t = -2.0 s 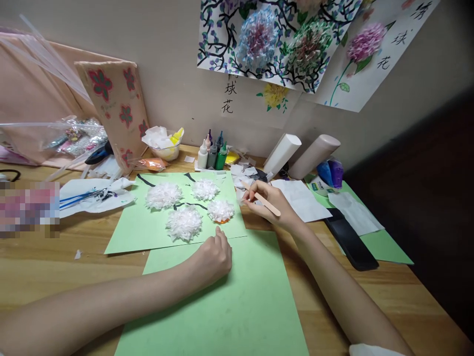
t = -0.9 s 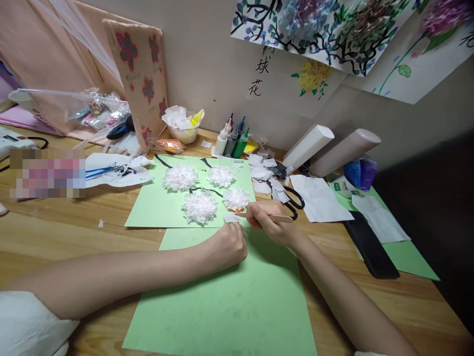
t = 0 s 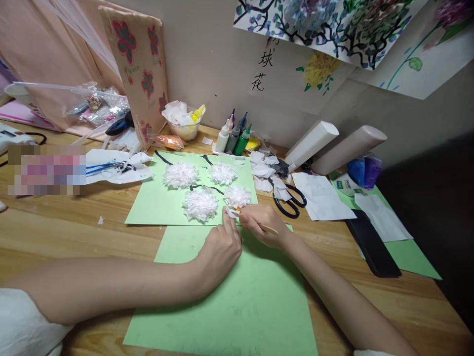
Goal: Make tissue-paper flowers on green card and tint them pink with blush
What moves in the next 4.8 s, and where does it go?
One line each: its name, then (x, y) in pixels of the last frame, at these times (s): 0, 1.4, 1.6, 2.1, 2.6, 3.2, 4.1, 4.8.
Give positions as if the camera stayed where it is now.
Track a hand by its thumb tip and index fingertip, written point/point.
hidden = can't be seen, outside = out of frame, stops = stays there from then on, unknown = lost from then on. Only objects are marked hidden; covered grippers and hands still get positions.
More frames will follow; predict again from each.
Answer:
wooden craft stick: (258, 222) (262, 216) (262, 216) (266, 208) (273, 204) (258, 222) (273, 233) (263, 224)
small white tissue square: hidden hidden hidden hidden hidden hidden (243, 230) (237, 213)
left hand: (224, 237)/(232, 221) (223, 239)/(234, 220) (223, 242)/(233, 221) (226, 243)/(238, 219) (225, 239)/(236, 218) (225, 242)/(235, 223) (232, 205)/(249, 179) (234, 193)/(240, 187)
right hand: (242, 214)/(250, 231) (253, 203)/(253, 227) (253, 204)/(255, 228) (258, 192)/(251, 219) (267, 186)/(264, 217) (247, 211)/(250, 232) (252, 225)/(261, 227) (245, 214)/(253, 218)

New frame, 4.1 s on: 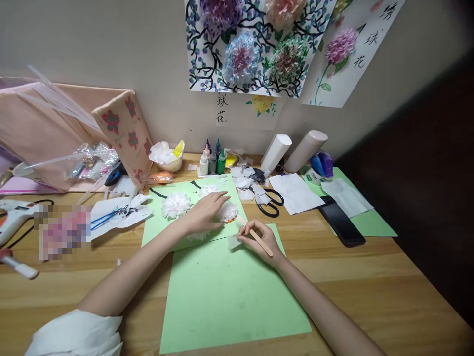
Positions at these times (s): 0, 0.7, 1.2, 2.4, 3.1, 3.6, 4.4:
wooden craft stick: (257, 238) (249, 232) (233, 226) (238, 235) (241, 229) (237, 227) (256, 208)
small white tissue square: (235, 241) (228, 229) (225, 211) (226, 215) (225, 217) (225, 216) hidden
left hand: (223, 223)/(232, 198) (223, 212)/(227, 205) (222, 210)/(227, 201) (205, 209)/(214, 206) (203, 213)/(220, 197) stops
right hand: (241, 236)/(248, 235) (234, 228)/(241, 229) (225, 218)/(227, 222) (232, 227)/(229, 240) (238, 217)/(234, 235) (234, 217)/(233, 233) (250, 203)/(248, 202)

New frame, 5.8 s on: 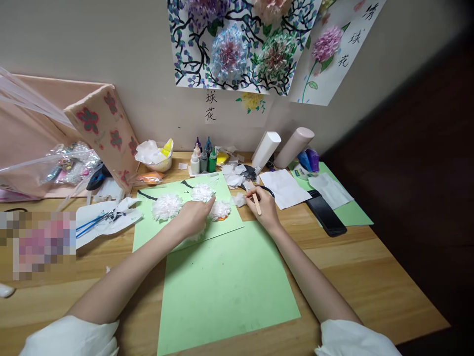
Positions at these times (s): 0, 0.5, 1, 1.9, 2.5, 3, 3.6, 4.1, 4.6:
wooden craft stick: (256, 200) (247, 230) (245, 229) (241, 241) (233, 235) (234, 228) (233, 232) (231, 220) (253, 217)
small white tissue square: (240, 200) (227, 238) (225, 233) (218, 222) (218, 218) (221, 217) (219, 218) hidden hidden
left hand: (196, 217)/(212, 196) (219, 220)/(217, 195) (215, 213)/(218, 196) (213, 214)/(214, 199) (216, 213)/(213, 200) (217, 220)/(216, 203) (210, 218)/(216, 201) (211, 217)/(217, 201) (218, 217)/(216, 199)
right hand: (247, 197)/(248, 197) (232, 232)/(236, 230) (230, 228)/(235, 226) (235, 235)/(234, 247) (226, 230)/(225, 240) (226, 220)/(226, 234) (228, 225)/(227, 238) (226, 210)/(225, 227) (242, 213)/(243, 211)

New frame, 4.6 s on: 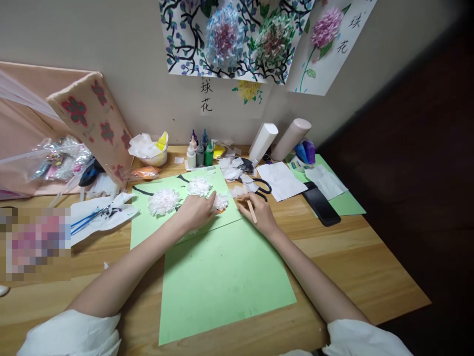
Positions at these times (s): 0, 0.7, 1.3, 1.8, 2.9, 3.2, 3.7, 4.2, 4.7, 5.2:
wooden craft stick: (250, 209) (242, 198) (237, 219) (246, 217) (235, 200) (252, 214) (249, 203) (249, 198) (229, 222) (238, 232)
small white tissue square: (236, 193) (233, 192) (217, 220) (220, 210) (221, 203) hidden hidden hidden hidden hidden
small white tissue square: hidden hidden (239, 192) (239, 192) (239, 192) (239, 192) (238, 193) (238, 194) (215, 207) (216, 211)
left hand: (215, 210)/(213, 192) (216, 206)/(213, 191) (215, 205)/(211, 191) (213, 205)/(211, 196) (211, 205)/(212, 196) (205, 207)/(213, 194) stops
right hand: (240, 206)/(241, 204) (239, 195)/(236, 197) (224, 219)/(226, 218) (236, 210)/(235, 219) (228, 188)/(228, 206) (239, 205)/(241, 217) (240, 202)/(242, 201) (242, 198)/(245, 198) (219, 216)/(222, 220) (233, 225)/(232, 238)

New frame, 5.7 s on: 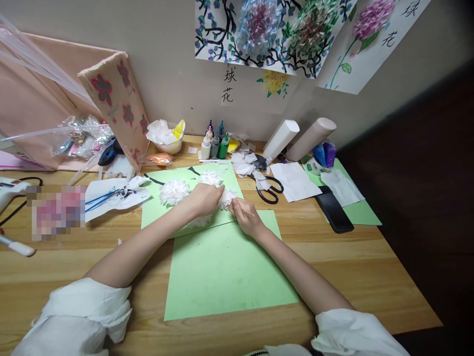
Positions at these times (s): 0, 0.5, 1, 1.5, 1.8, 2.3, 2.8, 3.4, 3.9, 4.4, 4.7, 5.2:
wooden craft stick: (241, 211) (249, 220) (272, 197) (278, 198) (269, 212) (255, 215) (263, 212) (257, 224) (257, 211) (256, 212) (257, 214) (255, 217)
small white tissue square: hidden hidden (262, 183) (263, 188) (245, 214) (238, 217) (238, 213) (235, 210) stops
left hand: (216, 198)/(222, 189) (213, 198)/(220, 191) (215, 197)/(217, 195) (222, 200)/(220, 183) (238, 214)/(241, 192) (231, 206)/(237, 198) (226, 192)/(229, 190) (218, 195)/(229, 188) (219, 197)/(232, 188) (219, 197)/(231, 187) (218, 200)/(231, 186) (219, 202)/(232, 187)
right hand: (234, 200)/(235, 216) (244, 214)/(243, 227) (264, 193)/(264, 191) (265, 193)/(268, 194) (253, 214)/(261, 213) (240, 212)/(245, 211) (253, 210)/(249, 213) (251, 215)/(245, 229) (250, 199)/(246, 217) (248, 201)/(246, 219) (252, 202)/(248, 220) (247, 206)/(246, 223)

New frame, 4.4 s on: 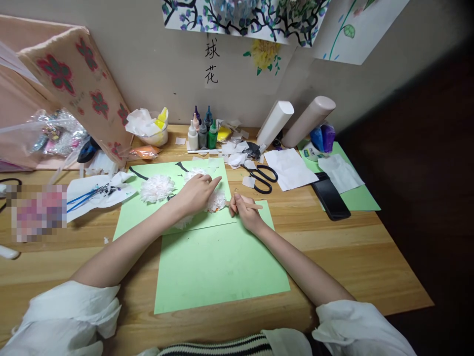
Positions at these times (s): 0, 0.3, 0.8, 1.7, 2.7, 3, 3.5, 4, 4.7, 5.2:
wooden craft stick: (244, 205) (245, 206) (243, 210) (259, 194) (247, 219) (238, 228) (238, 217) (242, 220) (237, 219) (247, 216)
small white tissue square: (249, 182) (249, 182) (249, 182) (248, 181) (215, 206) (215, 209) (217, 205) stops
right hand: (236, 193)/(235, 212) (239, 194)/(237, 213) (235, 199)/(235, 216) (255, 188)/(251, 190) (235, 211)/(235, 221) (228, 222)/(228, 232) (228, 206)/(230, 222) (235, 206)/(233, 225) (228, 208)/(229, 224) (243, 201)/(240, 224)

